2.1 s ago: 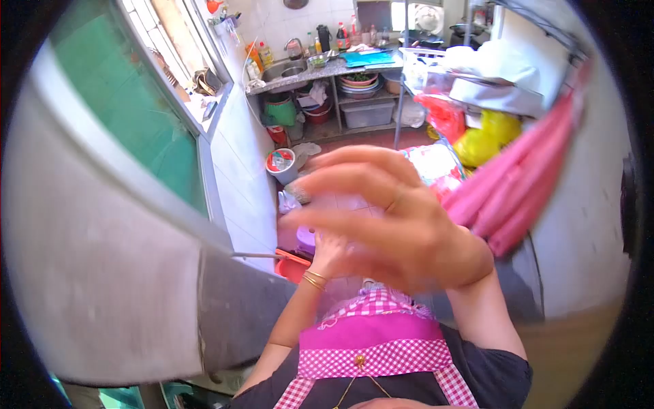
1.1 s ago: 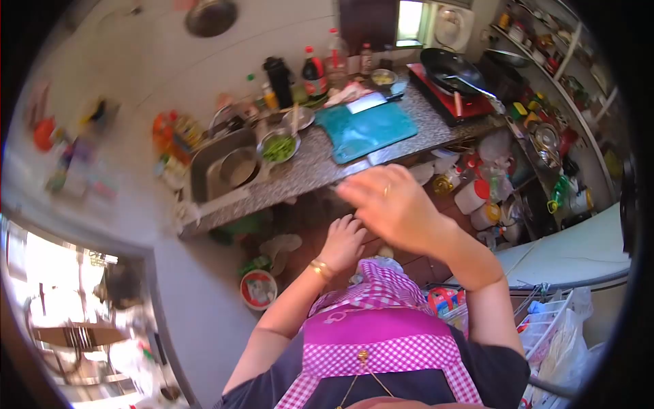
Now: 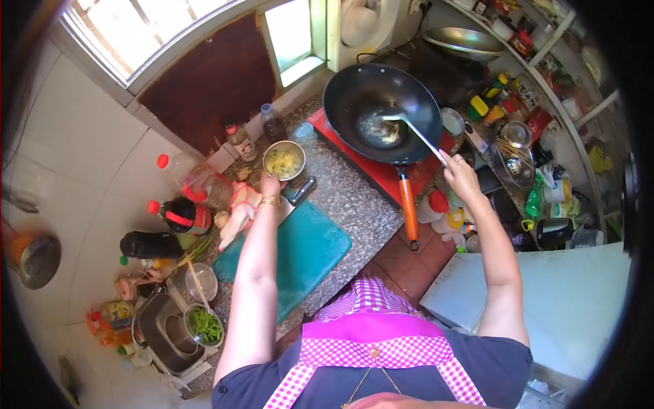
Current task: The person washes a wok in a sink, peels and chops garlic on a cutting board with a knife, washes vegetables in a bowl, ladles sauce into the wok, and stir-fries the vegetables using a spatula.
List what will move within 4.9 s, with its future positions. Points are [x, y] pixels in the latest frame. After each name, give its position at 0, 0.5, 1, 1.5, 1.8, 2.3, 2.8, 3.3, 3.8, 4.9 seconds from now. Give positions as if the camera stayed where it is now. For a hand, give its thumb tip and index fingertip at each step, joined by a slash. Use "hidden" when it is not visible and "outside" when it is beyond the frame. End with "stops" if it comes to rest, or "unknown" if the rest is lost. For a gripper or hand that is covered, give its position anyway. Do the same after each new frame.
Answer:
black wok with wooden handle: [382, 113] [382, 113] [382, 113] [382, 113] [389, 112] [386, 112] [340, 139] [301, 212] [301, 253] hidden
metal spatula: [415, 132] [409, 136] [422, 142] [420, 120] [444, 126] [448, 127] [427, 129] [362, 197] [334, 237] [363, 176]
small steel bowl of chopped garlic: [284, 161] [297, 166] [299, 175] [304, 178] stops
left hand: [274, 171]/[272, 164] [289, 179]/[287, 170] [291, 191]/[287, 179] [292, 201]/[277, 200] [416, 192]/[413, 186] [417, 200]/[411, 194] [402, 240]/[392, 232] [398, 292]/[384, 287] [396, 314]/[384, 310] unknown
right hand: [448, 171]/[442, 152] [430, 167]/[428, 152] [444, 168]/[441, 154] [440, 141]/[429, 126] [470, 146]/[458, 133] [485, 153]/[478, 136] [465, 119]/[451, 118] [384, 165]/[368, 172] [350, 194]/[334, 203] [394, 161]/[381, 160]

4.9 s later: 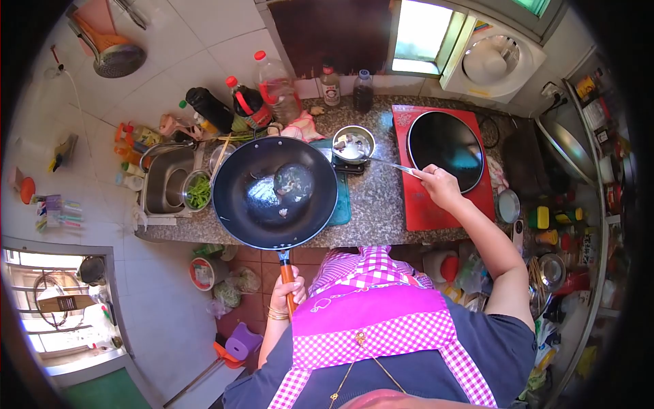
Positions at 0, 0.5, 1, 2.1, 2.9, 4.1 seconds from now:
metal spatula: [383, 162] [387, 167] [337, 192] [289, 183] [323, 177] [387, 163]
right hand: [426, 182]/[416, 172] [426, 191]/[417, 181] [381, 192]/[366, 187] [336, 198]/[320, 188] [377, 194]/[360, 184] [417, 173]/[410, 171]

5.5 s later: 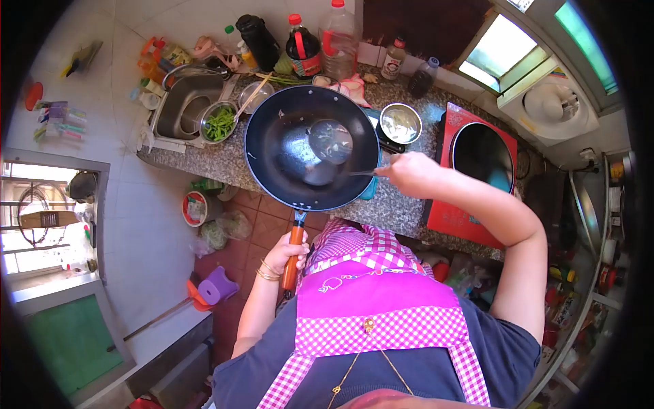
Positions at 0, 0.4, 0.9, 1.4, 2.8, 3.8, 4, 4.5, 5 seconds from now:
metal spatula: [356, 173] [383, 156] [364, 150] [360, 129] [342, 165] [315, 136] [329, 138] [437, 149] [439, 138]
left hand: [307, 250]/[304, 240] [304, 250]/[301, 240] [302, 250]/[300, 239] [303, 250]/[301, 239] [306, 251]/[303, 241] [297, 247]/[294, 237] stops
right hand: [400, 181]/[379, 172] [425, 161]/[410, 155] [412, 163]/[395, 152] [405, 135]/[389, 128] [380, 188]/[367, 173] [354, 164]/[347, 152] [371, 170]/[364, 156] [471, 189]/[466, 176] [471, 169]/[464, 158]

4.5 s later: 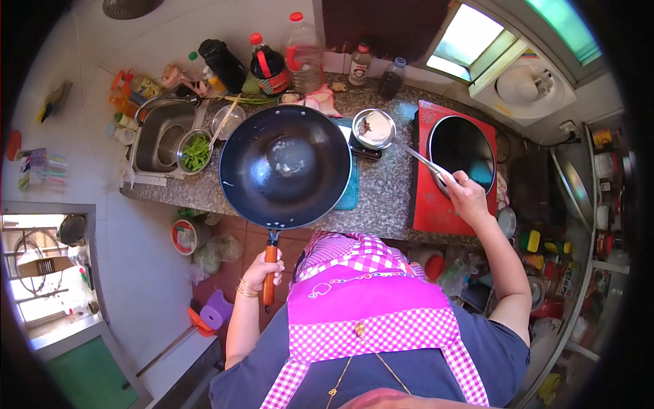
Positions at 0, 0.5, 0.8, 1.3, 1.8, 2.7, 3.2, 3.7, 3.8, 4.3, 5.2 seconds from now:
black wok with wooden handle: [285, 166] [286, 166] [285, 166] [277, 179] [209, 236] [130, 202] [133, 175] [138, 159] [140, 155] [147, 147] [149, 145]
metal spatula: [412, 152] [412, 142] [422, 133] [374, 163] [243, 220] [146, 205] [151, 153] [157, 139] [159, 135] [163, 128] [163, 153]
curved chrome faucet: [163, 99] [163, 99] [163, 99] [163, 99] [163, 99] [163, 99] [178, 104] [178, 107] [178, 107] [167, 108] [147, 112]
left hand: [282, 268]/[278, 258] [285, 267]/[281, 258] [279, 265]/[280, 256] [271, 283]/[269, 272] [242, 340]/[241, 327] [133, 269]/[136, 261] [120, 242]/[122, 234] [118, 218]/[123, 212] [120, 215]/[125, 208] [129, 206]/[134, 202] [160, 121]/[163, 119]
right hand: [451, 187]/[444, 175] [448, 168]/[441, 158] [459, 164]/[452, 154] [424, 201]/[419, 185] [271, 233]/[259, 224] [147, 202]/[152, 201] [179, 113]/[189, 128] [182, 115]/[188, 116] [185, 108]/[189, 106] [183, 110]/[185, 106] [157, 160]/[158, 153]

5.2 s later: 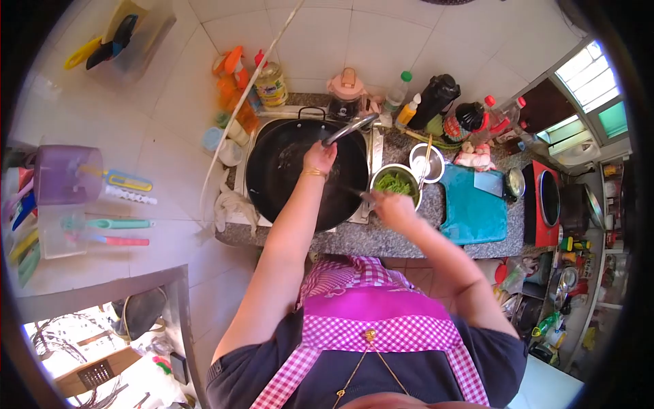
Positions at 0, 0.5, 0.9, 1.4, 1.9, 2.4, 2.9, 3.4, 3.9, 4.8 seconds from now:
metal spatula: [352, 190] [336, 195] [340, 196] [344, 197] [335, 179] [299, 154] [323, 182] [299, 178] [356, 164] [290, 177]
left hand: [317, 140]/[323, 140] [318, 147]/[321, 145] [317, 145]/[323, 141] [324, 143]/[332, 146] [282, 166]/[283, 154] [255, 207]/[245, 195] [273, 240]/[269, 235] [306, 267]/[308, 257] [307, 256]/[307, 259] [303, 254]/[302, 256]
right hand: [377, 204]/[373, 192] [355, 213]/[353, 197] [309, 132]/[302, 133] [327, 163]/[327, 155] [358, 195]/[353, 184] [336, 164]/[322, 156] [360, 171]/[345, 170] [339, 172]/[329, 168] [388, 169]/[382, 165] [325, 182]/[314, 174]

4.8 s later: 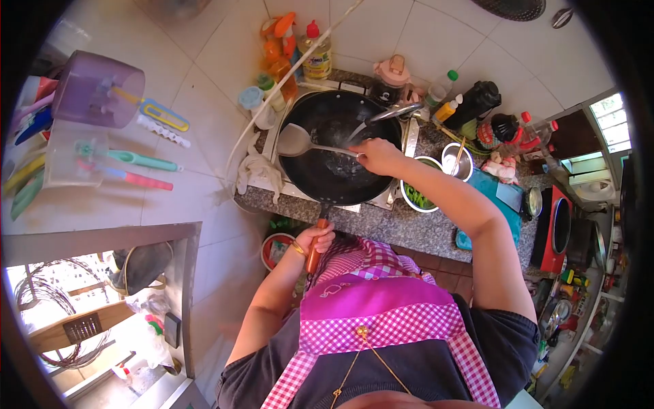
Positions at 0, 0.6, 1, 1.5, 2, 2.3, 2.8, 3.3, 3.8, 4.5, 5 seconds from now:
black wok with wooden handle: [339, 147] [342, 146] [343, 146] [349, 147] [386, 149] [414, 133] [419, 121] [395, 139] [351, 150] [345, 140] [345, 141]
metal spatula: [327, 148] [335, 152] [345, 144] [352, 163] [368, 180] [357, 180] [354, 184] [391, 167] [383, 150] [399, 152] [361, 161]
left hand: [326, 229]/[324, 231] [326, 229]/[324, 231] [327, 230]/[324, 232] [325, 237]/[322, 233] [311, 232]/[309, 228] [311, 213]/[307, 206] [306, 212]/[299, 198] [315, 223]/[311, 216] [327, 240]/[326, 233] [330, 221]/[325, 219] [330, 220]/[325, 219]
right hand: [363, 159]/[352, 149] [371, 160]/[360, 151] [380, 149]/[374, 147] [380, 175]/[375, 172] [393, 198]/[387, 190] [387, 201]/[380, 193] [384, 206]/[376, 194] [420, 189]/[414, 183] [412, 157]/[407, 153] [428, 149]/[423, 148] [389, 160]/[388, 160]

